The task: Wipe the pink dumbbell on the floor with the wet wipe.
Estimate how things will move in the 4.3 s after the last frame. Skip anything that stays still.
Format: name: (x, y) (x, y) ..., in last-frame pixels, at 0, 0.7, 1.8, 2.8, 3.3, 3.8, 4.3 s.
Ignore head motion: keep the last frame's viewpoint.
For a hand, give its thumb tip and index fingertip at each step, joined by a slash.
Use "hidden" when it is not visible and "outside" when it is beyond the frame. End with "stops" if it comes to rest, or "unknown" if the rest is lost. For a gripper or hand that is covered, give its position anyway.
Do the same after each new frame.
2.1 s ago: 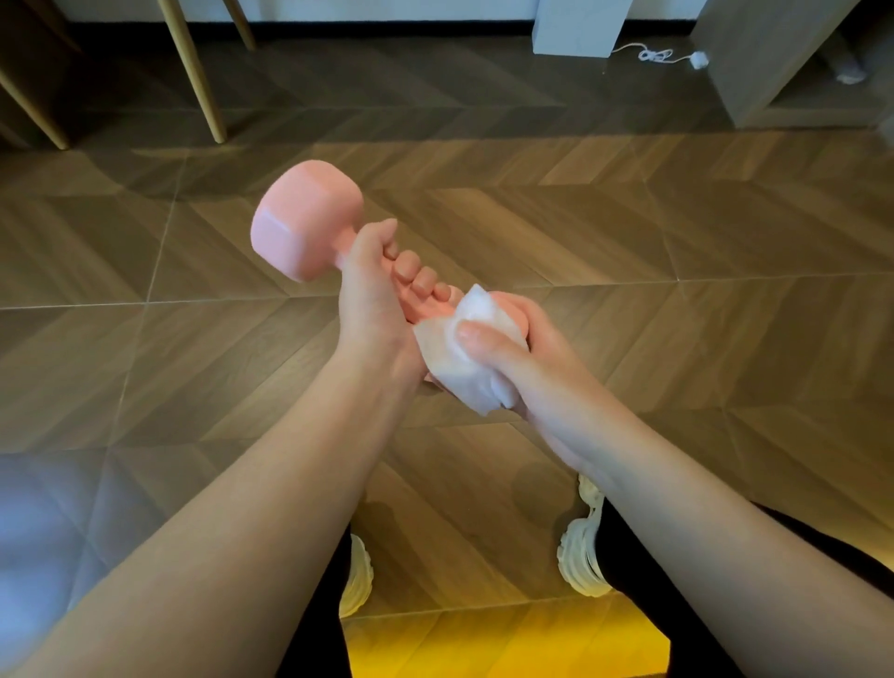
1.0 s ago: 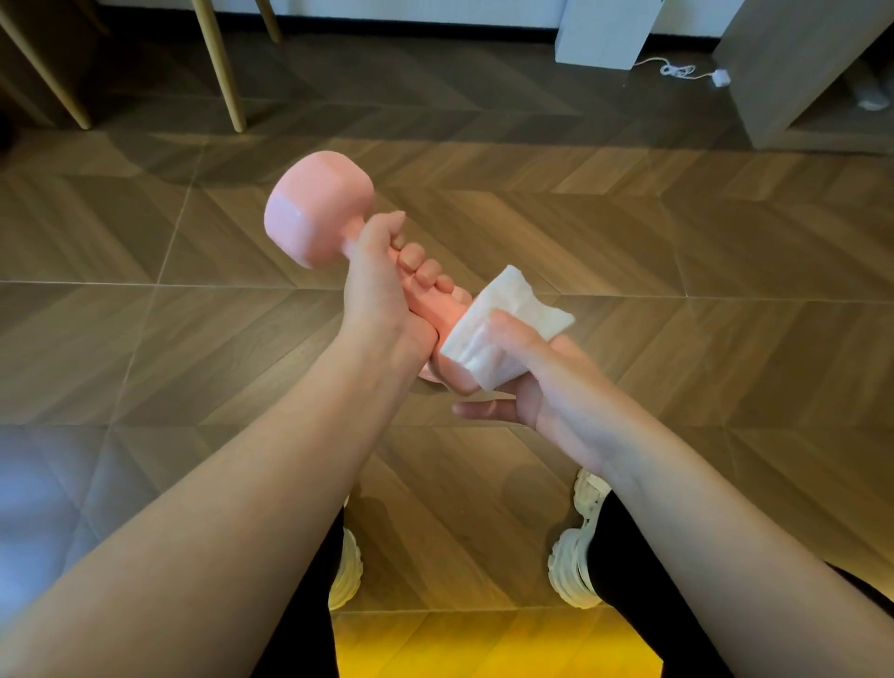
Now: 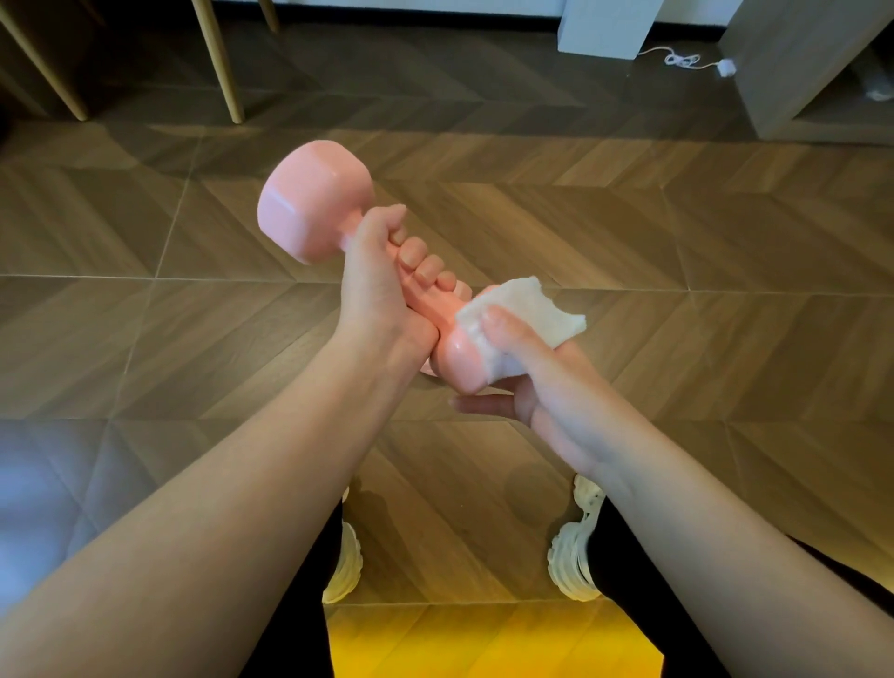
pink dumbbell: (398, 274) (415, 258) (416, 264) (422, 258) (405, 265) (407, 266) (422, 268)
white wet wipe: (518, 323) (544, 319) (530, 326) (540, 305) (527, 313) (524, 323) (513, 326)
left hand: (411, 213)/(394, 247) (430, 198)/(418, 224) (434, 213)/(415, 242) (432, 192)/(420, 223) (403, 195)/(402, 239) (412, 197)/(408, 238) (420, 200)/(418, 235)
right hand: (473, 313)/(457, 314) (497, 329)/(481, 298) (502, 303)/(468, 306) (498, 321)/(489, 287) (487, 331)/(476, 299) (483, 324)/(474, 302) (471, 332)/(488, 294)

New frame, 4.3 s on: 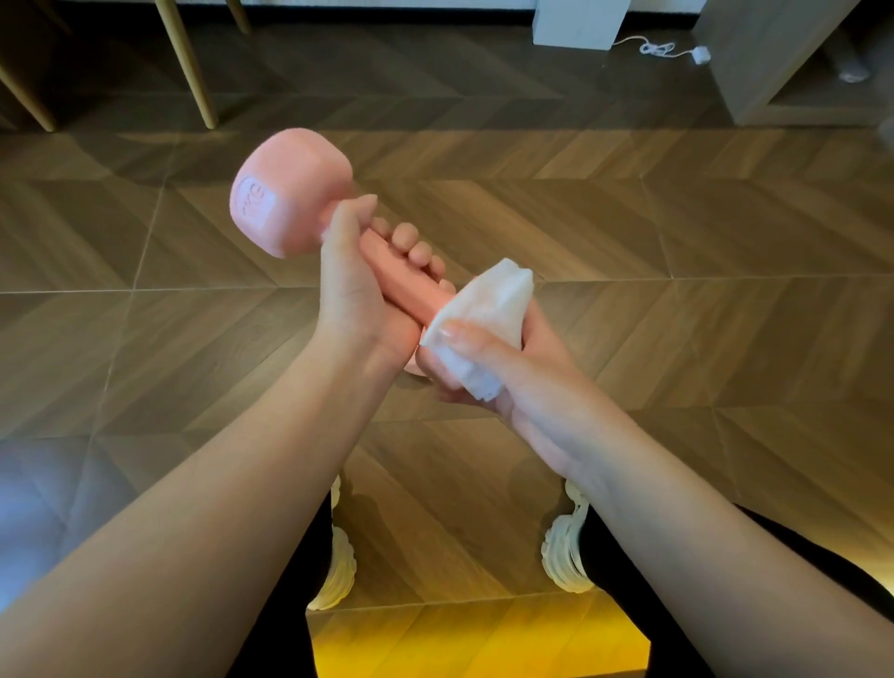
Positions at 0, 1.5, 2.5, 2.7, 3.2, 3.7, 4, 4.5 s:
pink dumbbell: (387, 268) (367, 286) (371, 280) (368, 274) (381, 286) (381, 279) (370, 279) (377, 286)
white wet wipe: (482, 323) (480, 325) (507, 318) (488, 316) (477, 325) (472, 328) (485, 326) (496, 330)
left hand: (383, 199)/(381, 235) (367, 223)/(354, 253) (377, 218)/(362, 250) (377, 209)/(362, 244) (390, 215)/(380, 249) (392, 217)/(390, 251) (378, 214)/(359, 244) (383, 224)/(368, 250)
right hand: (437, 332)/(457, 292) (446, 356)/(446, 302) (471, 337)/(442, 312) (449, 318)/(439, 302) (442, 340)/(454, 303) (430, 342)/(453, 304) (461, 310)/(429, 322) (460, 312)/(436, 325)

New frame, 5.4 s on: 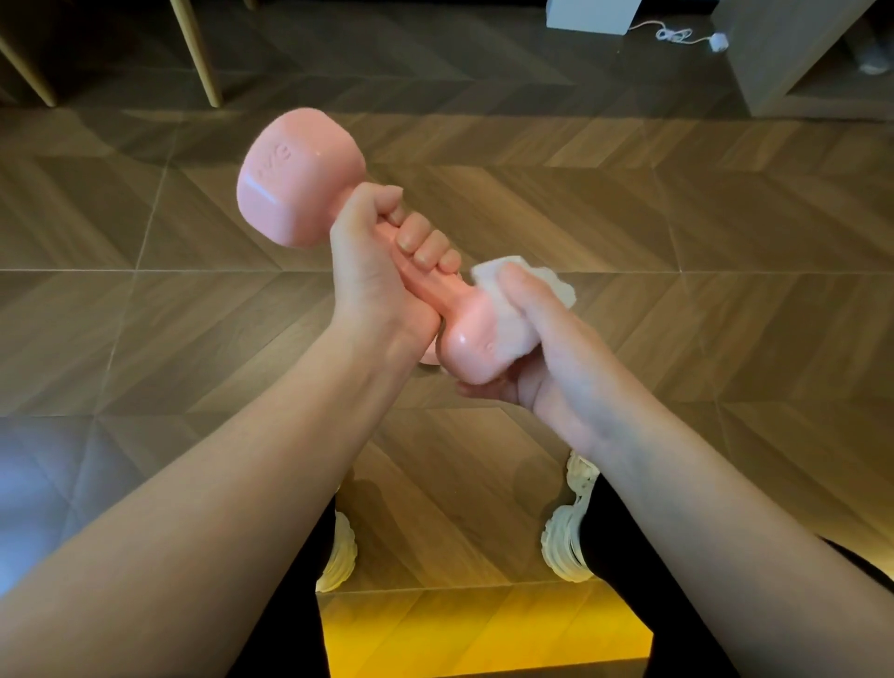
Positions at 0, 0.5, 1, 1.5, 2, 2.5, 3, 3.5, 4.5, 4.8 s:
pink dumbbell: (398, 260) (395, 270) (394, 264) (387, 256) (392, 271) (389, 271) (393, 261) (395, 252) (409, 293) (420, 297)
white wet wipe: (514, 308) (503, 317) (503, 317) (507, 311) (503, 310) (494, 321) (501, 322) (525, 310) (482, 359) (488, 374)
left hand: (407, 200)/(387, 226) (407, 204)/(391, 233) (407, 205)/(396, 233) (402, 198)/(385, 228) (399, 210)/(386, 235) (403, 213)/(383, 235) (413, 201)/(388, 229) (415, 191)/(387, 223) (443, 251)/(415, 260) (459, 259)/(429, 269)
right hand: (488, 272)/(459, 295) (477, 285)/(454, 303) (473, 280)/(451, 306) (474, 272)/(446, 298) (463, 305)/(459, 286) (457, 297)/(449, 296) (471, 289)/(445, 295) (502, 280)/(475, 276) (449, 448)/(443, 350) (448, 435)/(455, 362)

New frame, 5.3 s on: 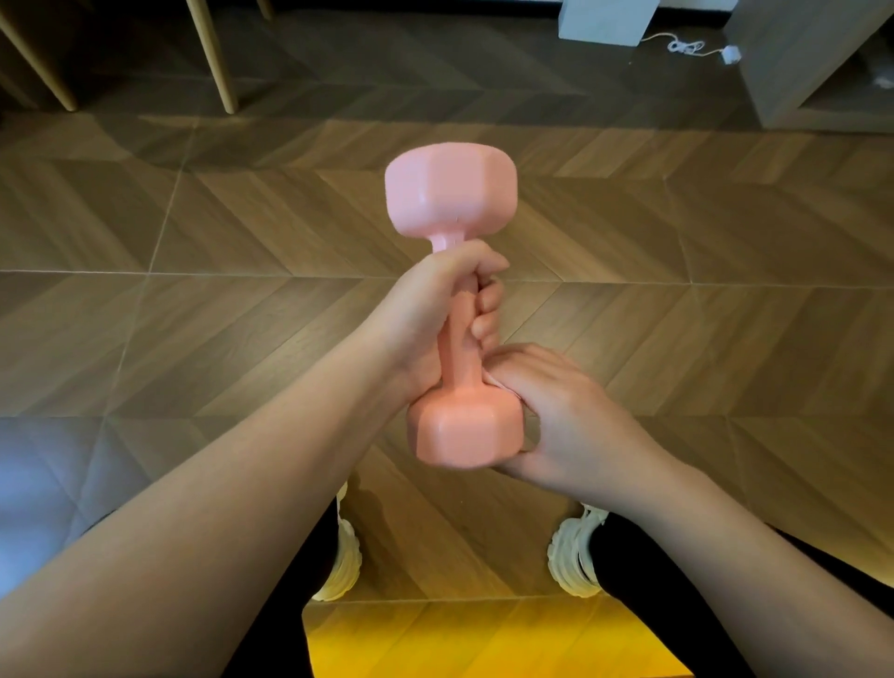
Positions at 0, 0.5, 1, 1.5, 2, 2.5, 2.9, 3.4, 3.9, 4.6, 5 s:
white wet wipe: (487, 377) (496, 379) (494, 371) (493, 389) (510, 376) (507, 385) (507, 376) (498, 376) (495, 376) (492, 376) (487, 379)
left hand: (506, 268)/(482, 290) (487, 241)/(468, 277) (492, 254)/(473, 276) (498, 264)/(478, 287) (491, 251)/(466, 269) (506, 271)/(486, 282) (485, 254)/(462, 270) (495, 260)/(470, 275) (512, 254)/(487, 274) (504, 256)/(474, 274) (500, 268)/(481, 280)
right hand: (469, 454)/(472, 390) (470, 443)/(485, 378) (469, 455)/(480, 391) (485, 452)/(486, 404) (476, 436)/(504, 388) (464, 445)/(498, 382) (461, 448)/(492, 379) (476, 447)/(483, 384) (469, 445)/(478, 392) stops

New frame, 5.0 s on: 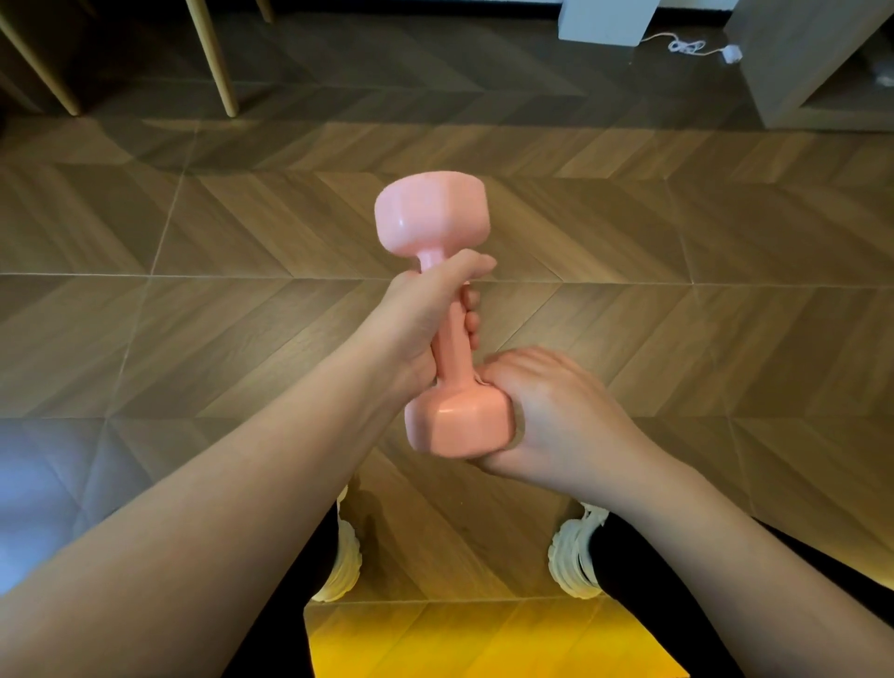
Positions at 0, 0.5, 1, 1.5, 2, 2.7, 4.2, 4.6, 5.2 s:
pink dumbbell: (447, 319) (462, 306) (457, 312) (457, 312) (457, 315) (455, 323) (445, 321) (462, 329) (520, 300)
white wet wipe: (482, 380) (497, 368) (505, 370) (498, 373) (498, 371) (497, 375) (509, 339) (484, 385) (513, 363)
left hand: (494, 269)/(475, 281) (502, 257)/(484, 273) (493, 266)/(474, 275) (500, 262)/(480, 276) (497, 269)/(479, 283) (495, 281)/(469, 286) (478, 273)/(451, 279) (501, 286)/(487, 288) (506, 271)/(516, 318)
right hand: (464, 453)/(471, 397) (478, 438)/(505, 382) (470, 434)/(505, 377) (475, 443)/(497, 378) (481, 437)/(495, 380) (483, 440)/(493, 380) (528, 333)/(512, 346) (474, 388)/(476, 367) (480, 356)/(480, 345)

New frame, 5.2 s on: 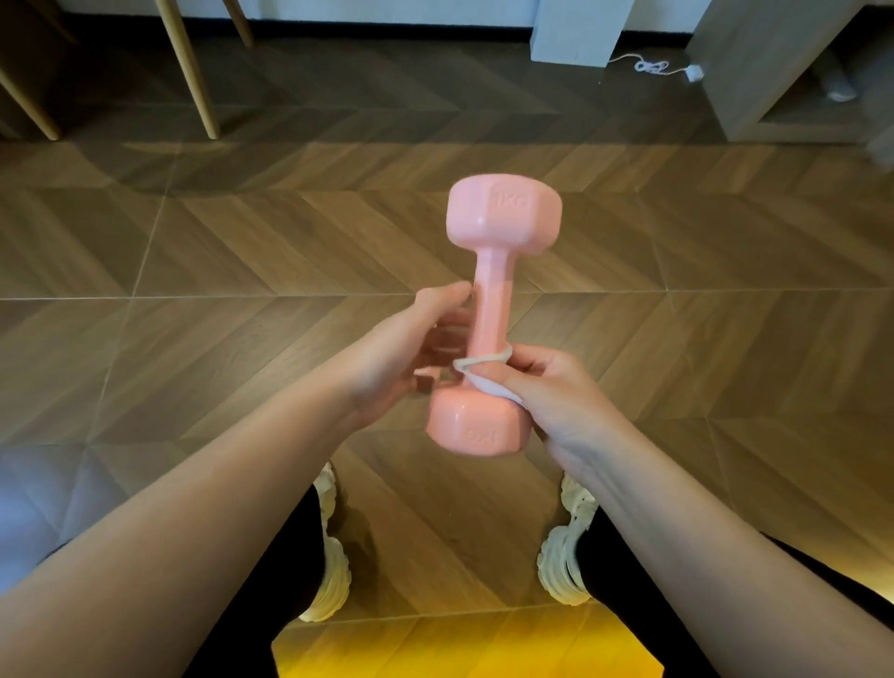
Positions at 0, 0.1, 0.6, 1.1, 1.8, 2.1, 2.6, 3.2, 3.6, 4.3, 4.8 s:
pink dumbbell: (490, 313) (508, 285) (534, 277) (548, 272) (556, 263) (550, 256) (558, 262) (567, 255) (557, 251) (559, 256) (573, 251)
white wet wipe: (485, 373) (497, 352) (571, 265) (591, 262) (604, 254) (591, 249) (593, 253) (605, 249) (570, 235) (586, 249) (520, 258)
left hand: (476, 286)/(490, 330) (474, 310)/(494, 342) (496, 352)/(472, 312) (500, 334)/(463, 281) (455, 251)/(500, 327) (460, 268)/(472, 298) (478, 284)/(467, 296) (456, 253)/(505, 320) (459, 270)/(504, 314) (496, 282)/(474, 302) (501, 330)/(468, 255)
right hand: (453, 367)/(454, 357) (472, 341)/(466, 325) (562, 234)/(542, 235) (592, 223)/(571, 224) (605, 213)/(583, 205) (597, 216)/(564, 215) (608, 225)/(571, 217) (616, 214)/(595, 196) (577, 225)/(548, 206) (598, 215)/(570, 213) (513, 271)/(499, 256)

